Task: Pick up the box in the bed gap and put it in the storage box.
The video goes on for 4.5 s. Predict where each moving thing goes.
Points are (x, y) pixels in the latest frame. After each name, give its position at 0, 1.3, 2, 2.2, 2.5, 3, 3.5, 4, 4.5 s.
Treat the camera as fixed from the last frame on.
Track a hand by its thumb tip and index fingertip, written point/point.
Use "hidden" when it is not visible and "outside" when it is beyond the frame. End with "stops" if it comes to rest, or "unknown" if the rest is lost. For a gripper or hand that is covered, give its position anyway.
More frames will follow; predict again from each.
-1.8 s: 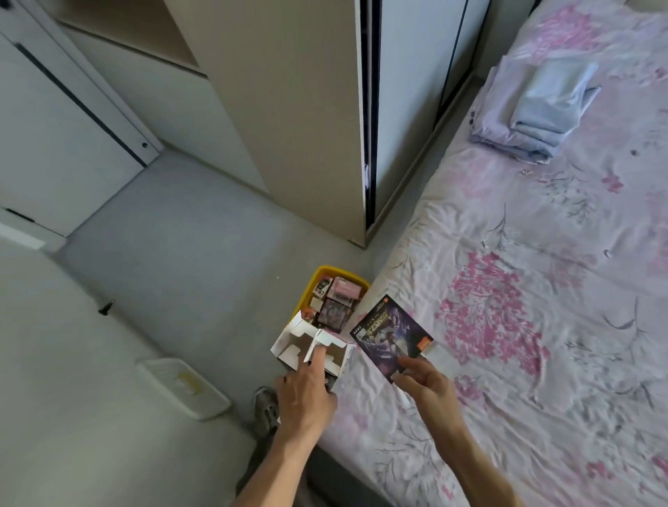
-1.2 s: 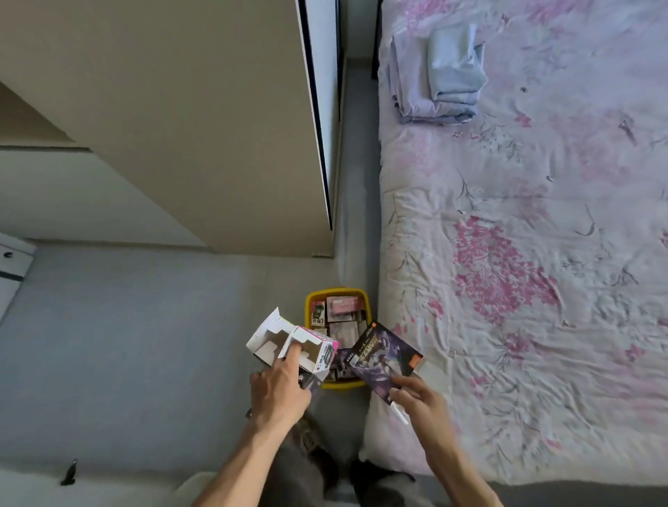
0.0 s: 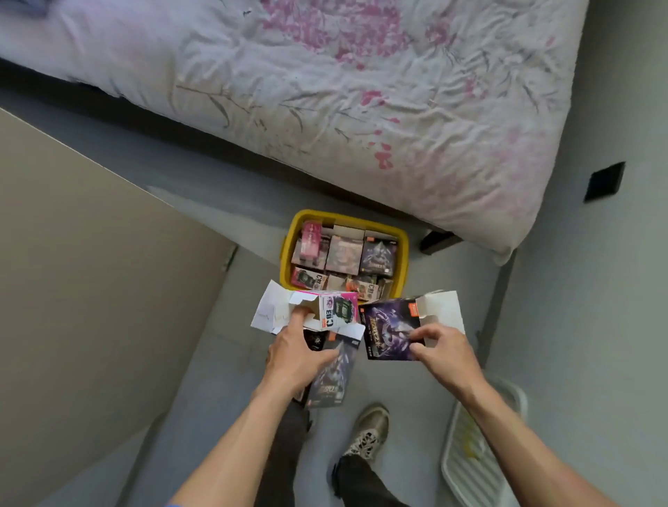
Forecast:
pink and white toy car box: (334, 310) (346, 344) (335, 285) (334, 262) (330, 251) (330, 240) (329, 252) (323, 251) (323, 251)
purple Ultraman toy box: (332, 374) (310, 354) (310, 354) (310, 354) (310, 354) (310, 354) (310, 354) (321, 332) (338, 298)
black and yellow toy box: (305, 332) hidden (336, 331) stops
purple Ultraman toy box: (392, 329) (367, 348) stops
left hand: (337, 348)/(319, 310) (345, 340)/(344, 332) (336, 278)/(330, 264) (331, 292)/(339, 262) (326, 266)/(332, 246) (326, 250)/(330, 233) (330, 276)/(335, 263) (340, 328)/(352, 310) (334, 265)/(339, 267)
right hand: (408, 349)/(403, 341) (345, 333)/(348, 314) (338, 267)/(343, 263) (342, 244)/(343, 246) (333, 238)/(334, 234) (343, 294)/(340, 290) (328, 351)/(333, 334) (356, 305)/(353, 306) (346, 289)/(353, 277)

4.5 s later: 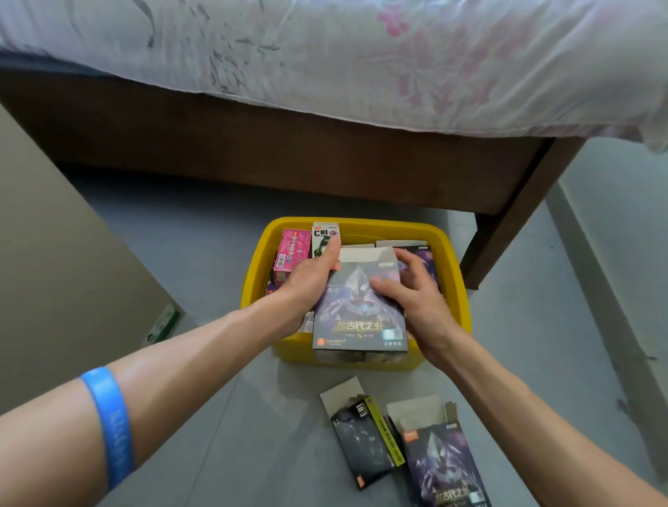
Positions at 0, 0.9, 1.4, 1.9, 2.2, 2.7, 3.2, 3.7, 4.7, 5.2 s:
purple Ultraman toy box: (359, 305) (364, 255) (355, 254) stops
black and yellow toy box: (366, 438) (366, 438) (366, 438) (349, 432) (335, 349) (303, 302) stops
purple Ultraman toy box: (444, 465) (444, 465) (444, 465) (444, 465) (444, 465) (444, 465) (444, 465) (462, 460) (463, 420) (452, 426)
left hand: (340, 241)/(349, 260) (354, 293)/(357, 251) (350, 280)/(351, 245) (295, 275)/(299, 272) (300, 279)/(300, 307) (277, 296)/(275, 304) (321, 261)/(300, 280) (421, 428)/(403, 428) (436, 375)/(435, 356) (437, 346)/(439, 352)
right hand: (372, 276)/(380, 258) (378, 223)/(381, 238) (344, 456)/(356, 437) (347, 479)/(346, 407) (330, 398)/(341, 319) (302, 327)/(289, 281) (360, 303)/(364, 298) (445, 449)/(468, 413) (470, 394)/(471, 376) (480, 377)/(484, 373)

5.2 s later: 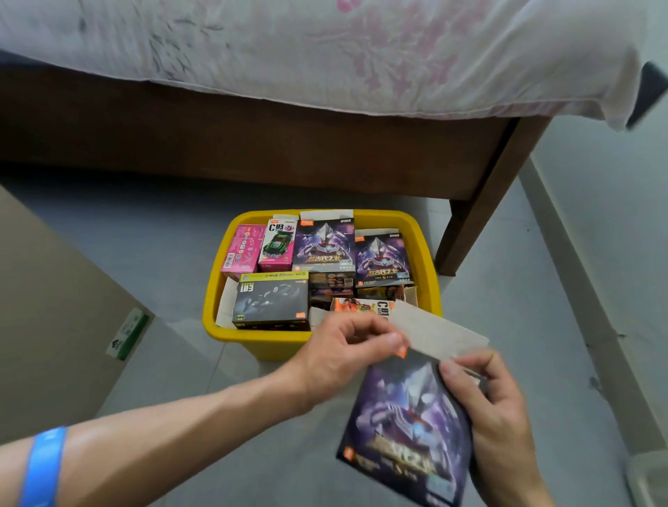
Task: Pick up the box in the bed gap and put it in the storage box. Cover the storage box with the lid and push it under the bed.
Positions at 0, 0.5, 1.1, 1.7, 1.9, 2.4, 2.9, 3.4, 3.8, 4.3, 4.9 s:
purple Ultraman toy box: (410, 423) (363, 314) (380, 256) (382, 247) (382, 247) (382, 247) (382, 247) hidden hidden hidden hidden
white lid with yellow handle: (649, 483) (649, 483) (649, 483) (649, 483) (649, 483) outside outside (406, 252) (291, 255) (301, 239) (297, 246)
left hand: (398, 340)/(400, 346) (344, 243)/(356, 257) (354, 275)/(342, 240) (400, 270)/(393, 231) (519, 319)/(524, 264) outside (504, 253)/(494, 217) (312, 199)/(312, 204) (217, 217)/(207, 228) (225, 233)/(221, 244) (252, 241)/(264, 215)
right hand: (439, 370)/(447, 365) (378, 271)/(385, 268) (390, 227)/(391, 218) (411, 234)/(414, 219) (512, 307)/(528, 284) outside (623, 264)/(625, 237) (390, 171)/(378, 136) (398, 254)/(412, 247) (403, 235)/(410, 226) (408, 254)/(417, 233)

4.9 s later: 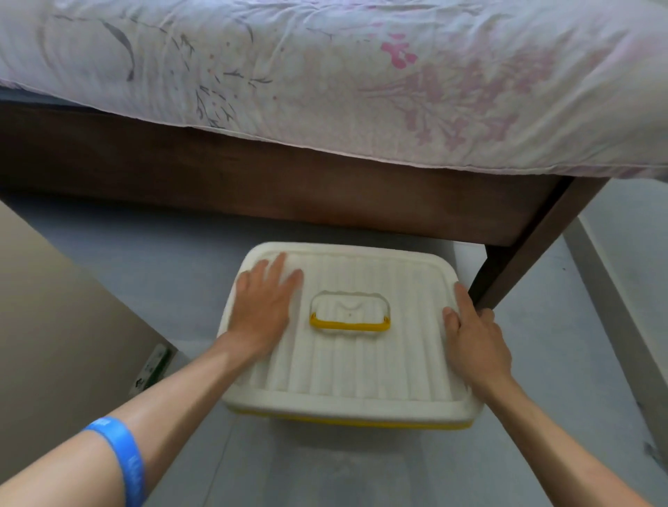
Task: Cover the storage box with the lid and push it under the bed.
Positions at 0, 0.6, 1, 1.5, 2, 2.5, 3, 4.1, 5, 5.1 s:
white lid with yellow handle: (351, 324) (351, 323) (350, 332) (350, 318) (368, 315) (382, 317) (366, 318) (337, 325) stops
left hand: (286, 288)/(298, 260) (333, 309)/(331, 279) (340, 344)/(335, 290) (384, 337)/(356, 279) (386, 337)/(360, 281) (392, 340)/(370, 285) (391, 336)/(368, 281) (233, 323)/(223, 313) (238, 327)/(234, 318) (241, 329)/(231, 312)
right hand: (451, 308)/(459, 284) (444, 306)/(453, 282) (444, 313)/(454, 297) (446, 300)/(465, 278) (458, 318)/(451, 334) (460, 317)/(474, 345) (465, 329)/(468, 330) (243, 322)/(254, 300) (250, 325)/(240, 305) (256, 338)/(242, 322)

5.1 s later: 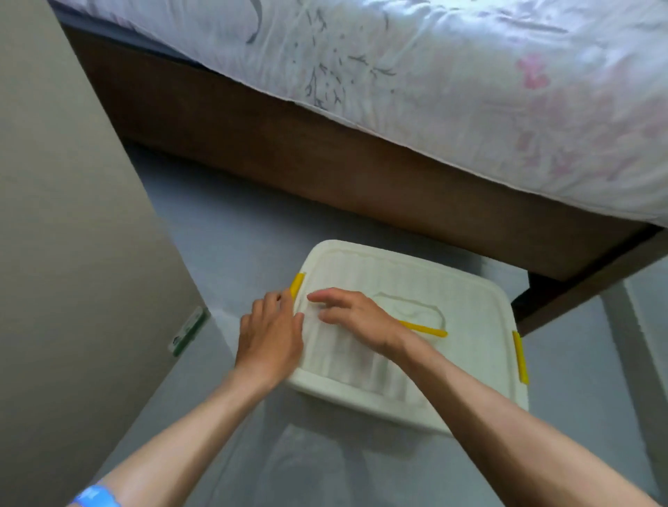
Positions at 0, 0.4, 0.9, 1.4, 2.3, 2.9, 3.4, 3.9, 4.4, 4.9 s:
white lid with yellow handle: (407, 326) (413, 331) (448, 291) (446, 259) (450, 276) (438, 314) (442, 284) (445, 264) (449, 255) (449, 254)
yellow plastic storage box: hidden (399, 422) (434, 363) (433, 321) (435, 343) (423, 402) (425, 361) (434, 327) (438, 299) (442, 288)
left hand: (301, 310)/(290, 291) (337, 396)/(304, 313) (368, 326)/(349, 285) (377, 324)/(375, 278) (375, 318)/(388, 302) (374, 376)/(375, 353) (356, 331)/(398, 301) (372, 339)/(382, 301) (395, 305)/(397, 252) (400, 294)/(403, 242)
right hand: (321, 321)/(306, 303) (468, 448)/(489, 381) (505, 371)/(520, 356) (505, 346)/(511, 321) (498, 369)/(496, 355) (434, 322)/(444, 290) (476, 376)/(469, 342) (489, 363)/(508, 322) (488, 338)/(507, 291) (495, 332)/(510, 282)

